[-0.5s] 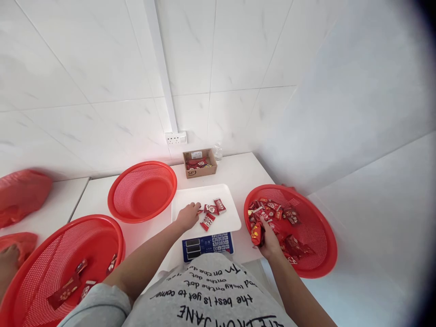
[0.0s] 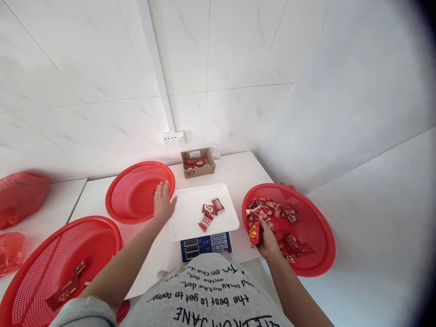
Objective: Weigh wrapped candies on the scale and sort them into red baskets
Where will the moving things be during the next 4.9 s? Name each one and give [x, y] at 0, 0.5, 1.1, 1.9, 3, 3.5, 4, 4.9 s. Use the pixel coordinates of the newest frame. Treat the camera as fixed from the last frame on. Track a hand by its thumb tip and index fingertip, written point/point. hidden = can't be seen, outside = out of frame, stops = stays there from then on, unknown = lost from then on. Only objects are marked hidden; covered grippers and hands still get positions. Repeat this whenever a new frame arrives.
small red and white candy: [174, 199] [151, 189] stops
bunch of red wrapped candies: [211, 213] [219, 205] [202, 199] [181, 187] [139, 196] stops
large red snack packet: [256, 233] [254, 234] [255, 234] [256, 234] [242, 229] [200, 236] [195, 232] [189, 243]
red candy with gold label: hidden hidden hidden hidden hidden [200, 220] [208, 216] [210, 223]
left hand: [176, 196]/[167, 183] [222, 217]/[225, 205] [203, 199]/[203, 197] [182, 191]/[182, 185] [177, 208]/[177, 202] [208, 237]/[207, 223] [201, 230]/[201, 225] [197, 232]/[199, 226]
right hand: [258, 215]/[252, 221] [256, 215]/[252, 223] [255, 215]/[253, 224] [256, 215]/[253, 226] [243, 211]/[237, 213] [201, 223]/[202, 221] [208, 218]/[210, 219] [210, 221]/[212, 224]

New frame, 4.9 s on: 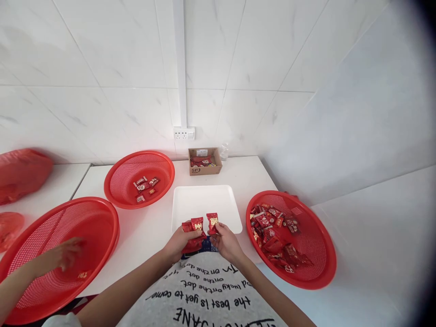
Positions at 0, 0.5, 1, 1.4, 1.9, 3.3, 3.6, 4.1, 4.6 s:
large red snack packet: [193, 242] [190, 241] [199, 238] [208, 231] [204, 237] [213, 236] stops
red candy with gold label: [213, 223] [205, 208] stops
red candy with gold label: [197, 225] [194, 224] [191, 213] [188, 234] hidden [202, 246] stops
left hand: [203, 231]/[204, 225] [199, 228]/[200, 230] [195, 217]/[196, 214] [195, 223]/[195, 232] [206, 233]/[209, 235] [216, 227]/[218, 233] stops
right hand: [215, 222]/[217, 225] [200, 237]/[196, 230] [201, 245]/[197, 244] [210, 233]/[207, 233] [207, 237]/[200, 239] [260, 228]/[257, 223] [259, 226]/[261, 219] [252, 228]/[255, 220] [266, 223]/[261, 222]

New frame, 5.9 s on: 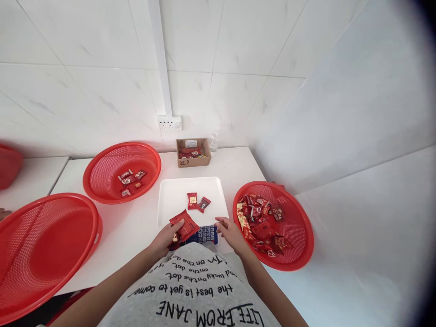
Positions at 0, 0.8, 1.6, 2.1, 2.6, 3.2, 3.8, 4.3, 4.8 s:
small red candy: hidden hidden hidden hidden hidden hidden [203, 213] [195, 212] [188, 210]
right hand: [217, 224]/[214, 219] [245, 231]/[246, 225] [250, 228]/[246, 222] [244, 216]/[249, 208] [240, 217]/[245, 213] [249, 208]/[244, 211] [206, 212]/[203, 215] [199, 219]/[195, 216] [204, 215]/[201, 210]

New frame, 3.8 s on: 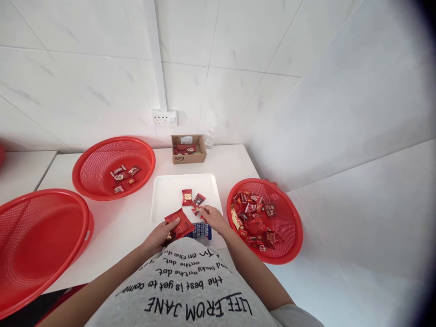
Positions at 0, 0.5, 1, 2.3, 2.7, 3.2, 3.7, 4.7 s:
large red snack packet: [179, 224] [178, 224] [178, 224] [195, 220] [194, 211] [192, 208] stops
red candy with gold label: [187, 197] [187, 197] [187, 197] [187, 197] [187, 197] [187, 197] [187, 197] [176, 185]
red candy with gold label: [169, 237] [168, 237] [168, 237] [172, 238] [171, 238] [172, 237] [186, 230] [228, 235]
small red candy: [196, 210] [189, 209] [168, 200] stops
left hand: [181, 217]/[184, 220] [180, 217]/[183, 219] [179, 218]/[183, 219] [184, 224]/[181, 229] [184, 225]/[181, 228] [184, 225]/[181, 228] [187, 215]/[193, 214] [184, 203]/[183, 189]
right hand: [200, 209]/[197, 211] [193, 216]/[190, 213] [198, 212]/[196, 207] [199, 232]/[205, 242] [204, 215]/[201, 217] [197, 225]/[196, 214] [199, 213]/[188, 219] [228, 220]/[224, 222]

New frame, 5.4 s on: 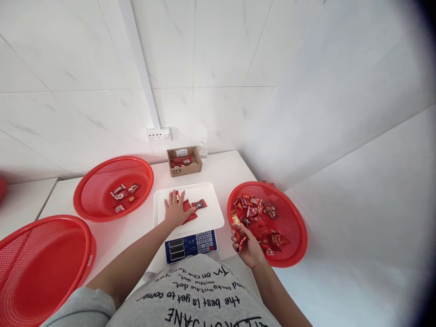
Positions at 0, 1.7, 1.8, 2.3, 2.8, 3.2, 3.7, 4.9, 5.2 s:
red plastic basket: [114, 188] [114, 188] [114, 188] [99, 201] [70, 227] [9, 282] stops
red plastic basket: [38, 273] [38, 273] [38, 273] [59, 231] [71, 209] [77, 197] [114, 196] [121, 190] [121, 190]
left hand: [194, 208]/[183, 192] [130, 209]/[118, 202] [107, 215]/[80, 220] unknown
right hand: [239, 224]/[235, 226] [243, 220]/[242, 220] stops

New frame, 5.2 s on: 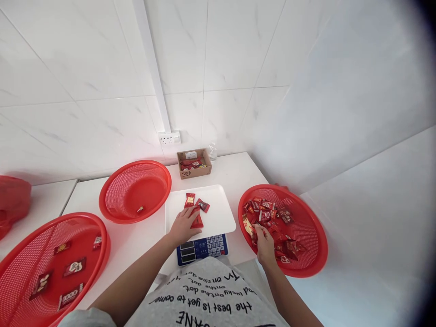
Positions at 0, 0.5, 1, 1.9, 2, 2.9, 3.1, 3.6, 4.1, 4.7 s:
large red snack packet: [195, 218] [177, 208] [155, 197] stops
red candy with gold label: [190, 199] [190, 199] [191, 199] [156, 182] stops
red candy with gold label: hidden hidden hidden hidden hidden [214, 232] [204, 225] [191, 204] stops
dark red and grey candy: [202, 205] [202, 205] [202, 205] [206, 205] [204, 206] [131, 202] stops
small orange-red candy: hidden hidden hidden hidden hidden hidden [211, 231] [208, 216] stops
long gold wrapped candy: [247, 225] [247, 225] [247, 225] [247, 225] [247, 225] [247, 225] [247, 225] [247, 225] [247, 225] [277, 210]
left hand: [199, 229]/[200, 212] [171, 209]/[176, 204] [190, 208]/[194, 200] [202, 211]/[206, 204] [201, 209]/[204, 205] [208, 225]/[212, 225] [201, 219]/[201, 219] [167, 212]/[167, 204] [169, 210]/[167, 204] [184, 222]/[184, 215]

